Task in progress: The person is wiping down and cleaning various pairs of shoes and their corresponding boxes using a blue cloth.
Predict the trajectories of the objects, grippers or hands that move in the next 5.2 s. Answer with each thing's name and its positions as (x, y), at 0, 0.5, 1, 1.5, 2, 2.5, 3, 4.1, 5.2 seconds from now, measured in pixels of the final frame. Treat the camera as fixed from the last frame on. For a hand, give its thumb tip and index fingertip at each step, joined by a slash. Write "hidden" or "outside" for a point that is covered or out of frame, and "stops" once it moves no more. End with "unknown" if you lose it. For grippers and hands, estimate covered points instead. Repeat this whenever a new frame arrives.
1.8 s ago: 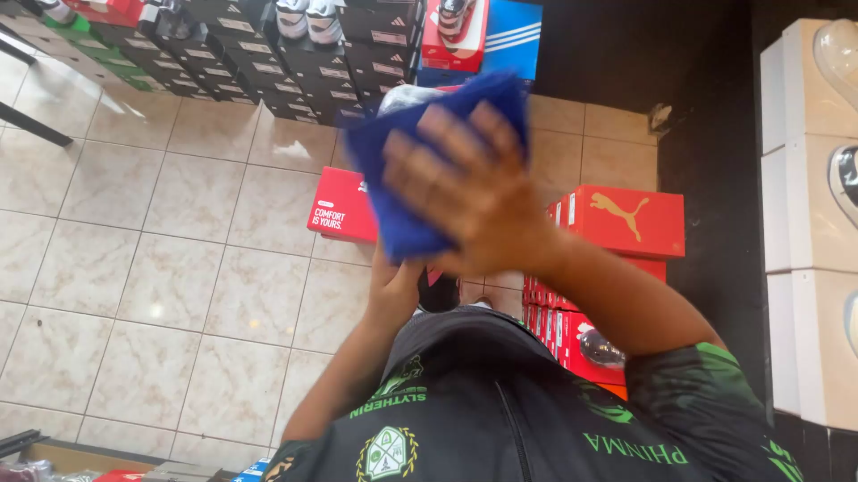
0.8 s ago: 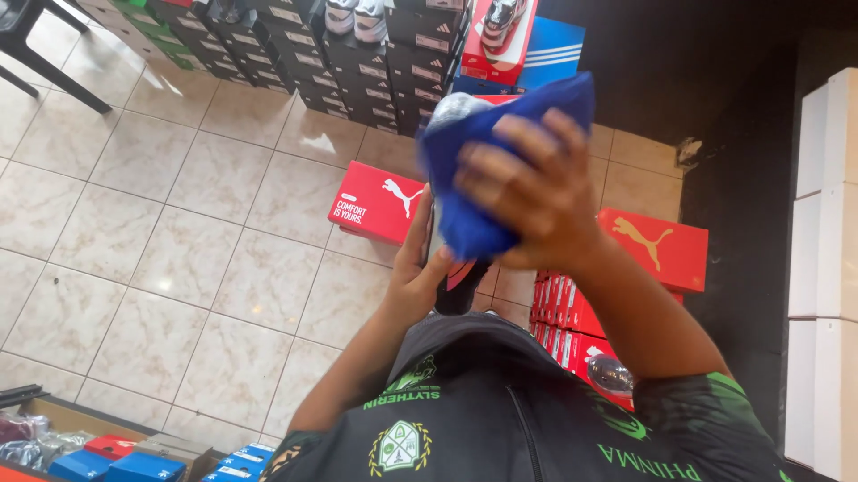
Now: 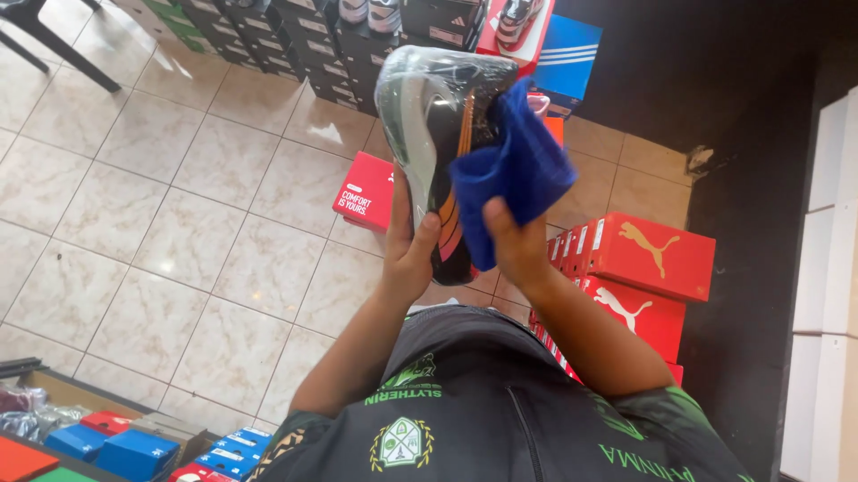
plastic-wrapped black sneaker with orange stripe: (440, 154) (425, 171) (424, 166) (409, 154) (401, 137) (409, 154) (416, 148) (443, 172) (455, 171)
blue cloth: (512, 171) (476, 187) (459, 167) (458, 214) (454, 228) (469, 235) (475, 225) (456, 150) (468, 182)
left hand: (431, 215)/(399, 160) (416, 230)/(384, 190) (422, 224)/(398, 183) (398, 209)/(375, 169) (379, 204)/(359, 156) (383, 208)/(371, 154) (391, 196)/(380, 138) (419, 185)/(422, 153) (430, 186)/(430, 150)
right hand: (491, 205)/(502, 178) (467, 225)/(488, 159) (436, 250)/(438, 163) (445, 247)/(487, 162) (433, 273)/(474, 188) (451, 275)/(493, 189) (451, 253)/(487, 166) (427, 201)/(431, 137) (447, 235)/(453, 161)

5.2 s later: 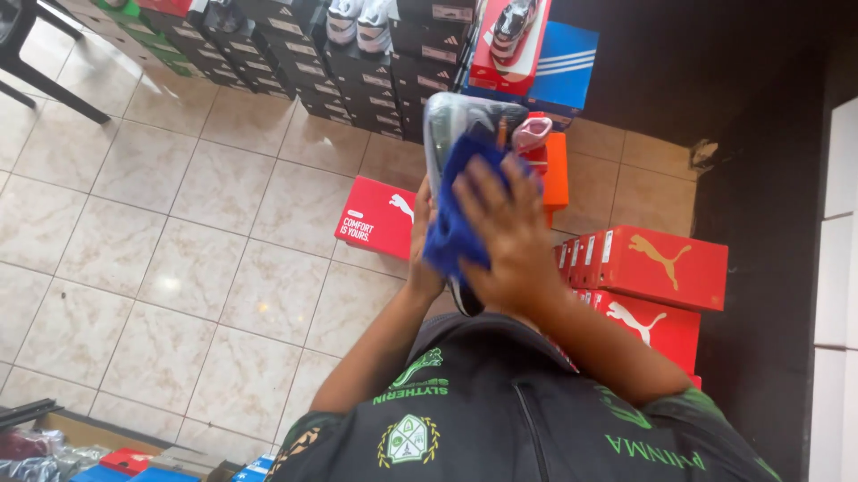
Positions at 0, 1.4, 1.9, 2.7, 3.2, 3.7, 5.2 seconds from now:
plastic-wrapped black sneaker with orange stripe: (456, 187) (443, 181) (462, 197) (451, 183) (453, 147) (426, 165) (462, 209)
blue cloth: (469, 201) (452, 170) (463, 161) (501, 235) (467, 235) (470, 239) (501, 131)
left hand: (431, 204)/(430, 168) (412, 202)/(404, 168) (419, 205)/(413, 167) (414, 223)/(417, 161) (416, 192)/(416, 152) (389, 201)/(381, 163) (432, 209)/(427, 175)
right hand: (452, 255)/(454, 182) (425, 221)/(425, 149) (433, 212)/(425, 142) (491, 248)/(487, 220) (439, 260)/(483, 199) (456, 258)/(484, 183) (497, 123)/(517, 113)

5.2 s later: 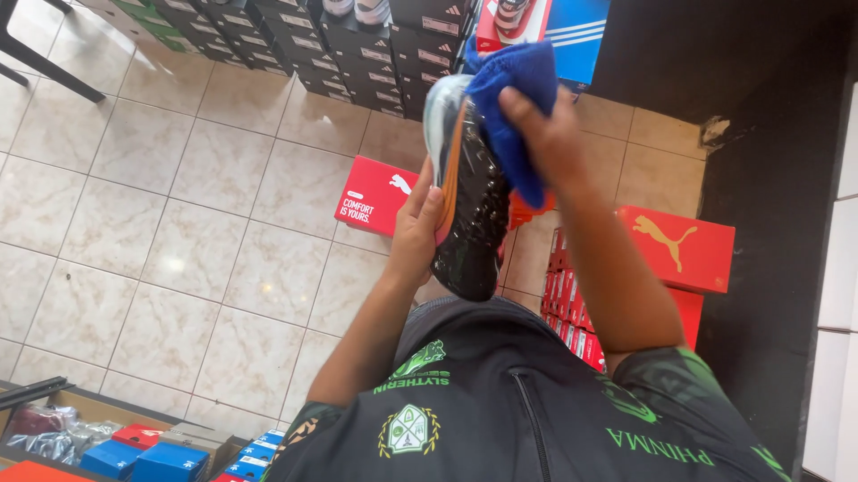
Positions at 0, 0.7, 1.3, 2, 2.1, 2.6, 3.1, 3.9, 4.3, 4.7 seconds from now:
plastic-wrapped black sneaker with orange stripe: (469, 190) (415, 142) (432, 142) (469, 179) (455, 169) (453, 177) (497, 173) (430, 149) (442, 174) (464, 207)
blue cloth: (512, 107) (466, 201) (469, 182) (524, 127) (516, 155) (501, 180) (530, 235) (463, 189) (481, 143) (514, 126)
left hand: (438, 189)/(433, 154) (382, 167)/(376, 134) (409, 170)/(395, 142) (426, 189)/(433, 154) (415, 185)/(420, 147) (414, 181)/(428, 146) (432, 177)/(434, 136) (396, 180)/(447, 178) (438, 197)/(464, 189) (442, 215)/(476, 202)
right hand: (508, 98)/(529, 88) (443, 220)/(464, 135) (451, 191)/(477, 117) (521, 125)/(508, 91) (501, 170)/(496, 152) (493, 199)/(489, 173) (511, 192)/(503, 191) (445, 241)/(446, 179) (466, 185)/(504, 109) (511, 124)/(527, 70)

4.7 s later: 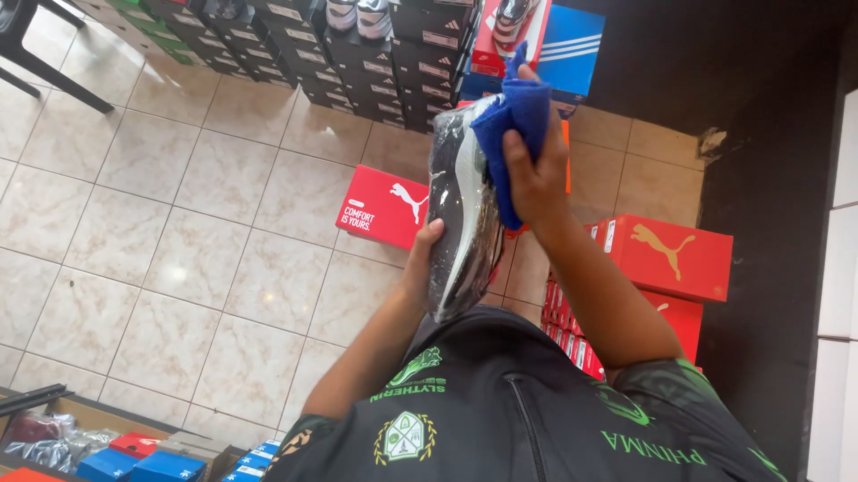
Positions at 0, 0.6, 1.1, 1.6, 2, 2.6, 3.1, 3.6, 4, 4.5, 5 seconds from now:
plastic-wrapped black sneaker with orange stripe: (464, 212) (451, 191) (470, 209) (446, 164) (490, 186) (451, 171) (467, 185) (471, 161) (474, 190) (448, 156) (418, 175)
blue cloth: (513, 131) (496, 130) (529, 133) (472, 203) (571, 150) (487, 217) (556, 143) (522, 216) (568, 174) (521, 182) (454, 226)
left hand: (441, 220)/(476, 206) (467, 219)/(427, 162) (480, 240)/(447, 172) (424, 211)/(422, 160) (461, 234)/(443, 173) (433, 219)/(410, 163) (444, 232)/(438, 187) (409, 215)/(382, 154) (459, 273)/(424, 189) (422, 219)/(409, 165) (393, 205)/(405, 173)
right hand: (510, 129)/(526, 75) (466, 142)/(472, 80) (475, 124)/(481, 86) (457, 264)/(454, 207) (577, 113)/(560, 102) (475, 195)/(471, 192) (566, 151)/(530, 143) (516, 212)/(503, 197) (555, 204)/(529, 182) (519, 211)/(500, 174) (466, 279)/(462, 190)

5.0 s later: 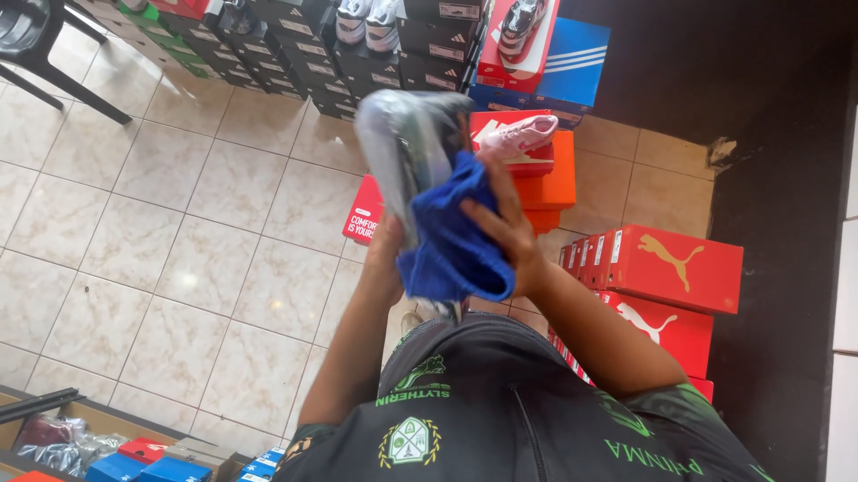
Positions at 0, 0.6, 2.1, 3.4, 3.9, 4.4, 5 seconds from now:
plastic-wrapped black sneaker with orange stripe: (420, 187) (438, 235) (428, 201) (443, 199) (436, 191) (438, 194) (451, 204)
blue cloth: (453, 238) (473, 164) (440, 215) (503, 203) (487, 197) (468, 177) (531, 156)
left hand: (394, 217)/(407, 186) (404, 221)/(444, 203) (364, 202)/(456, 197) (423, 238)/(411, 188) (428, 229)/(427, 192) (437, 229)/(422, 184) (447, 240)/(432, 191)
right hand: (465, 291)/(461, 203) (475, 249)/(467, 168) (448, 306)/(435, 225) (479, 248)/(520, 192) (463, 233)/(507, 170) (445, 230)/(485, 159) (513, 194)/(514, 174)

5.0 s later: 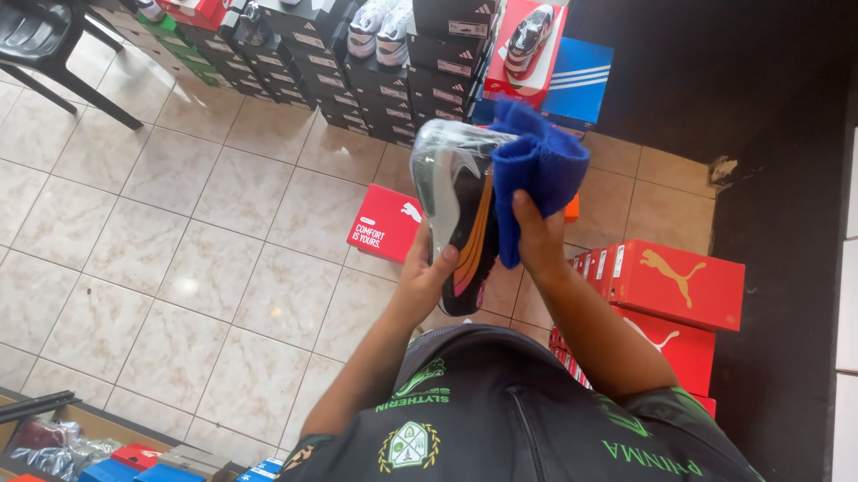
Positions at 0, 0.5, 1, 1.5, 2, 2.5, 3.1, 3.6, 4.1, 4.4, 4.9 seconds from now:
plastic-wrapped black sneaker with orange stripe: (459, 212) (445, 199) (468, 208) (472, 196) (406, 186) (445, 201) (462, 220) (443, 218) (420, 195) (476, 236) (427, 233)
blue cloth: (536, 167) (456, 199) (564, 165) (555, 160) (488, 236) (532, 201) (529, 215) (502, 235) (497, 253) (524, 209) (471, 307)
left hand: (454, 247)/(440, 200) (469, 257)/(434, 199) (453, 248)/(436, 193) (474, 232)/(449, 175) (398, 232)/(416, 194) (429, 240)/(440, 194) (444, 242)/(446, 203) (412, 231)/(417, 202) (381, 224)/(400, 202) (459, 239)/(458, 207) (397, 241)/(412, 229)
right hand: (519, 204)/(520, 184) (425, 258)/(424, 199) (543, 192)/(544, 172) (520, 202)/(548, 161) (466, 273)/(495, 203) (510, 224)/(506, 232) (499, 256)/(513, 176) (500, 266)/(499, 232) (485, 282)/(495, 242) (511, 238)/(528, 203) (458, 321)/(475, 283)

